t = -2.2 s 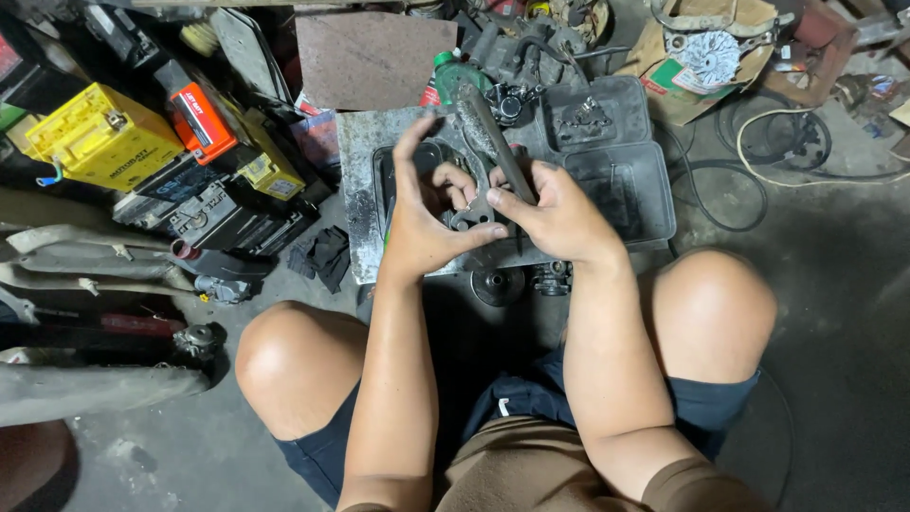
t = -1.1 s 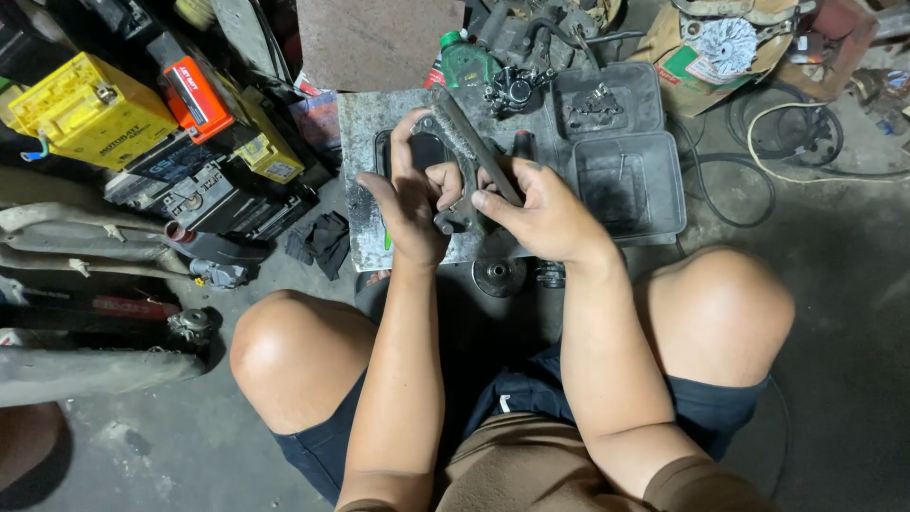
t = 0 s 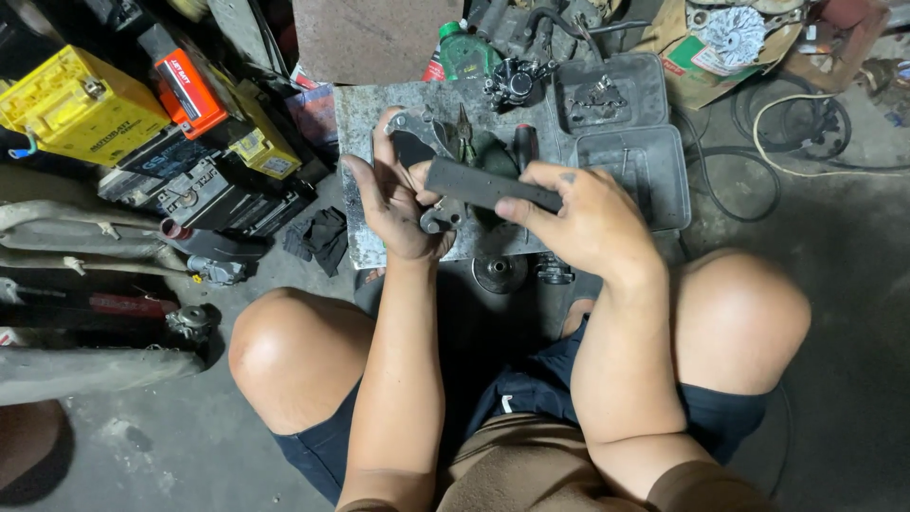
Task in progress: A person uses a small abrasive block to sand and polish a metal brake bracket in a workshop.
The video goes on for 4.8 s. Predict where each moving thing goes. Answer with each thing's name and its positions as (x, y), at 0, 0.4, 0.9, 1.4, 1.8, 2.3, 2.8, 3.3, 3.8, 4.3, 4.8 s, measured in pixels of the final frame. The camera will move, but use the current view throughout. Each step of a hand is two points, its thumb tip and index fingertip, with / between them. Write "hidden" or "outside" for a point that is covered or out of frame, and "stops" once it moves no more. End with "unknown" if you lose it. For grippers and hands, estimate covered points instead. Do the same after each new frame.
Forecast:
curved metal brake bracket: (446, 159) (448, 166) (444, 160) (469, 183) (478, 181) (475, 186) (478, 180) (483, 181) (493, 178) (481, 177) (445, 160)
dark gray abrasive block: (491, 189) (495, 210) (487, 191) (487, 162) (493, 148) (494, 168) (497, 146) (503, 159) (505, 146) (497, 148) (485, 198)
left hand: (338, 166)/(387, 109) (336, 169)/(381, 111) (335, 168)/(380, 106) (358, 157)/(420, 106) (373, 161)/(438, 113) (371, 157)/(432, 108) (365, 161)/(439, 107) (396, 153)/(445, 110) (412, 151)/(464, 112) (379, 158)/(442, 111) (356, 159)/(382, 107)
right hand: (503, 199)/(520, 210) (506, 211)/(527, 225) (490, 198)/(512, 213) (496, 178)/(519, 198) (497, 161)/(517, 180) (508, 182)/(526, 195) (512, 171)/(524, 188) (525, 179)/(538, 213) (521, 163)/(533, 198) (514, 168)/(529, 204) (499, 204)/(516, 228)

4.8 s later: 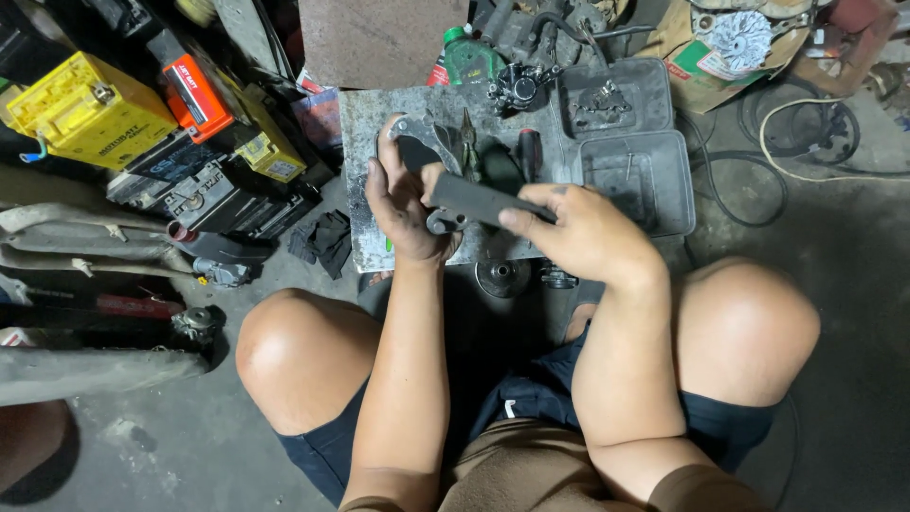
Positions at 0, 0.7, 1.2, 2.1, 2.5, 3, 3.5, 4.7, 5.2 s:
curved metal brake bracket: (451, 165) (445, 160) (468, 184) (439, 167) (438, 166) (435, 169) (439, 168) (434, 169) (445, 167)
dark gray abrasive block: (491, 203) (484, 195) (490, 169) (487, 209) (480, 205) (489, 214) stops
left hand: (363, 164)/(390, 113) (369, 168)/(386, 117) (377, 166)/(398, 117) (346, 179)/(368, 124) (346, 177)/(363, 126) (339, 184)/(354, 130) (345, 175)/(379, 125) (339, 182)/(356, 127) (350, 172)/(378, 113)
right hand: (505, 209)/(521, 233) (500, 202)/(515, 225) (504, 182)/(515, 205) (508, 225)/(522, 248) (496, 216)/(512, 237) (503, 228)/(522, 249) stops

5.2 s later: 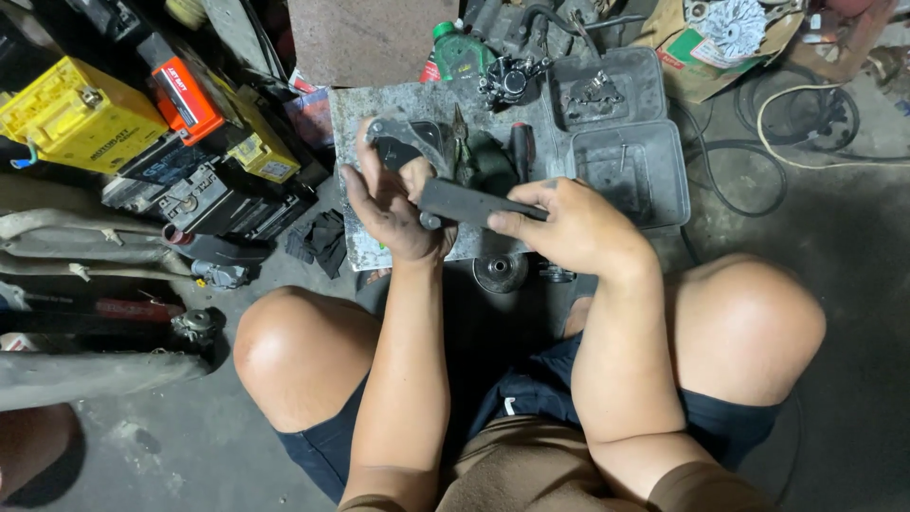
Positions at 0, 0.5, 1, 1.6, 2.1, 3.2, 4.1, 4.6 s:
curved metal brake bracket: (435, 164) (431, 159) (438, 158) (444, 166) (441, 166) (469, 175) (458, 179) (435, 164)
dark gray abrasive block: (481, 206) (465, 195) (473, 190) (472, 176) (469, 180) (490, 178) (490, 139) (474, 197)
left hand: (339, 171)/(365, 111) (339, 179)/(352, 122) (350, 171)/(366, 115) (347, 168)/(372, 109) (342, 171)/(368, 109) (364, 162)/(422, 107) (345, 176)/(427, 104) (338, 171)/(412, 125)
right hand: (495, 220)/(514, 240) (482, 214)/(493, 234) (488, 205)/(502, 225) (482, 191)/(500, 216) (483, 200)/(500, 222) (505, 199)/(526, 220) (517, 148)/(511, 178) (490, 193)/(498, 209)

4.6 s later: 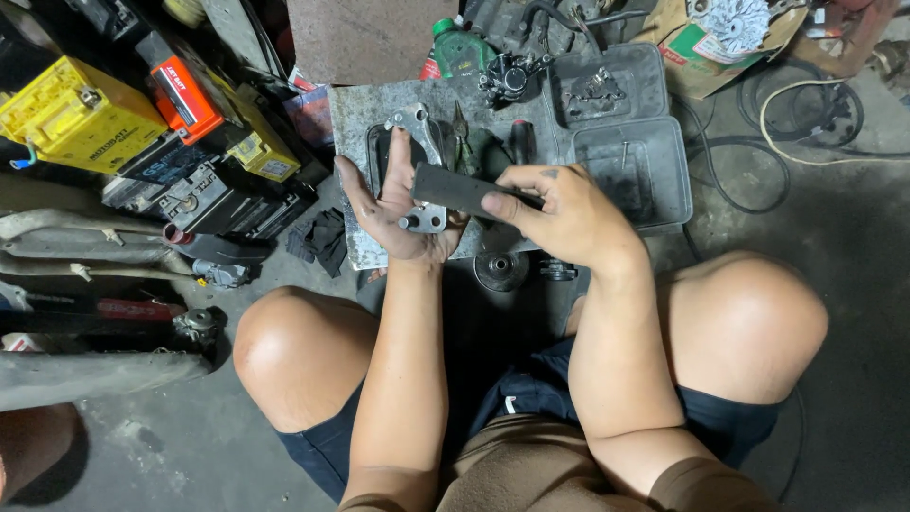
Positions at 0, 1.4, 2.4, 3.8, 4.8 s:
curved metal brake bracket: (434, 162) (434, 164) (462, 172) (481, 181) (449, 168)
dark gray abrasive block: (473, 195) (486, 206) (484, 157) (502, 164) (481, 185)
left hand: (336, 169)/(411, 122) (334, 176)/(360, 116) (361, 170)/(401, 107) (382, 155)/(438, 96) (355, 170)/(403, 108)
right hand: (490, 191)/(497, 207) (502, 206)/(508, 220) (501, 165)/(507, 181) (524, 171)/(532, 188) (503, 185)/(506, 209)

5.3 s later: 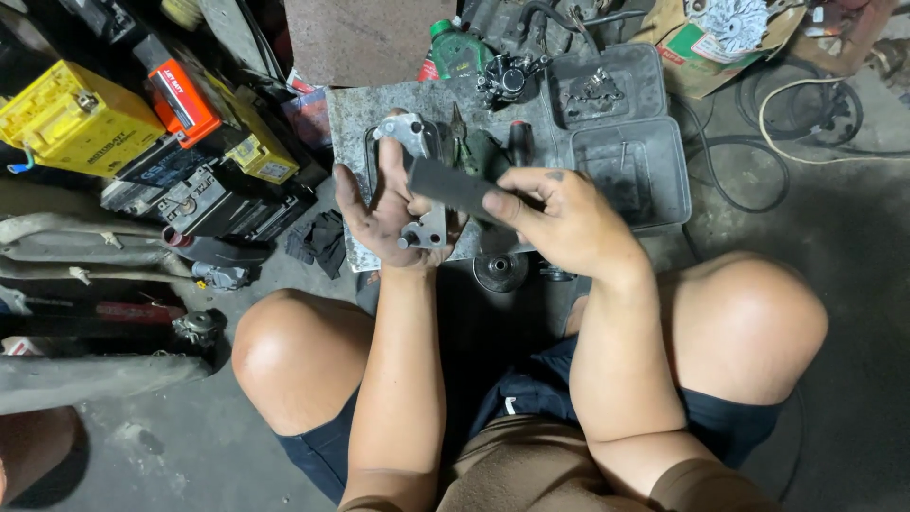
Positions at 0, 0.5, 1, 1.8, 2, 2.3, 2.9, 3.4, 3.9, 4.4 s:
curved metal brake bracket: (431, 171) (419, 172) (419, 166) (415, 160) (412, 159) (414, 157) (430, 167) (448, 167) (486, 180) (472, 183)
dark gray abrasive block: (471, 191) (466, 214) (466, 203) (464, 197) (455, 184) (455, 190) (453, 169) (472, 176) (527, 105) (527, 118)
left hand: (338, 182)/(395, 119) (329, 193)/(397, 109) (331, 189)/(381, 119) (324, 194)/(340, 134) (323, 197)/(334, 131) (322, 192)/(334, 127) (332, 183)/(350, 113) (339, 172)/(380, 105) (364, 179)/(449, 112) (359, 177)/(447, 108)
right hand: (488, 196)/(495, 219) (480, 214)/(488, 226) (480, 204)/(487, 222) (484, 206)/(488, 223) (474, 195)/(481, 213) (473, 201)/(479, 216) (469, 182)/(478, 198) (488, 179)/(497, 196) (563, 127)/(538, 161) (501, 164)/(511, 161)

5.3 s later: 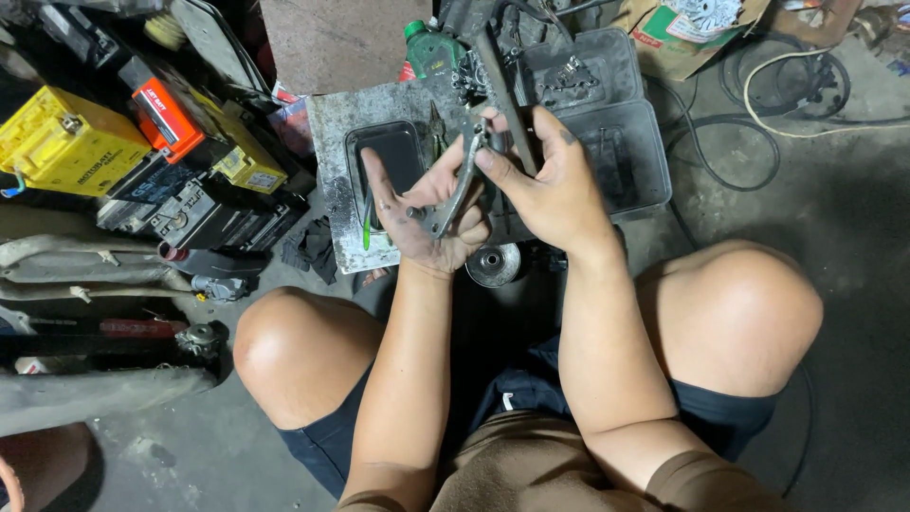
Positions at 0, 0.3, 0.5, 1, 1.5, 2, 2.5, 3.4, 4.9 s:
curved metal brake bracket: (462, 181) (473, 183) (475, 184) (473, 186) (468, 186) (467, 184) (463, 181) (414, 170) (423, 179)
dark gray abrasive block: (506, 102) (508, 102) (509, 101) (503, 106) (497, 106) (493, 107) (485, 112) (449, 187) (466, 139)
left hand: (358, 152)/(489, 113) (361, 154)/(493, 118) (370, 156)/(481, 123) (359, 163)/(466, 128) (336, 172)/(457, 109) (339, 183)/(460, 110) (334, 178)/(446, 111) (325, 174)/(415, 109) (317, 178)/(415, 106)
right hand: (466, 152)/(482, 130) (468, 145)/(485, 128) (470, 144)/(483, 127) (464, 150)/(481, 130) (475, 162)/(486, 122) (475, 155)/(486, 133) (459, 147)/(477, 150) (451, 214)/(451, 184) (465, 168)/(476, 125)

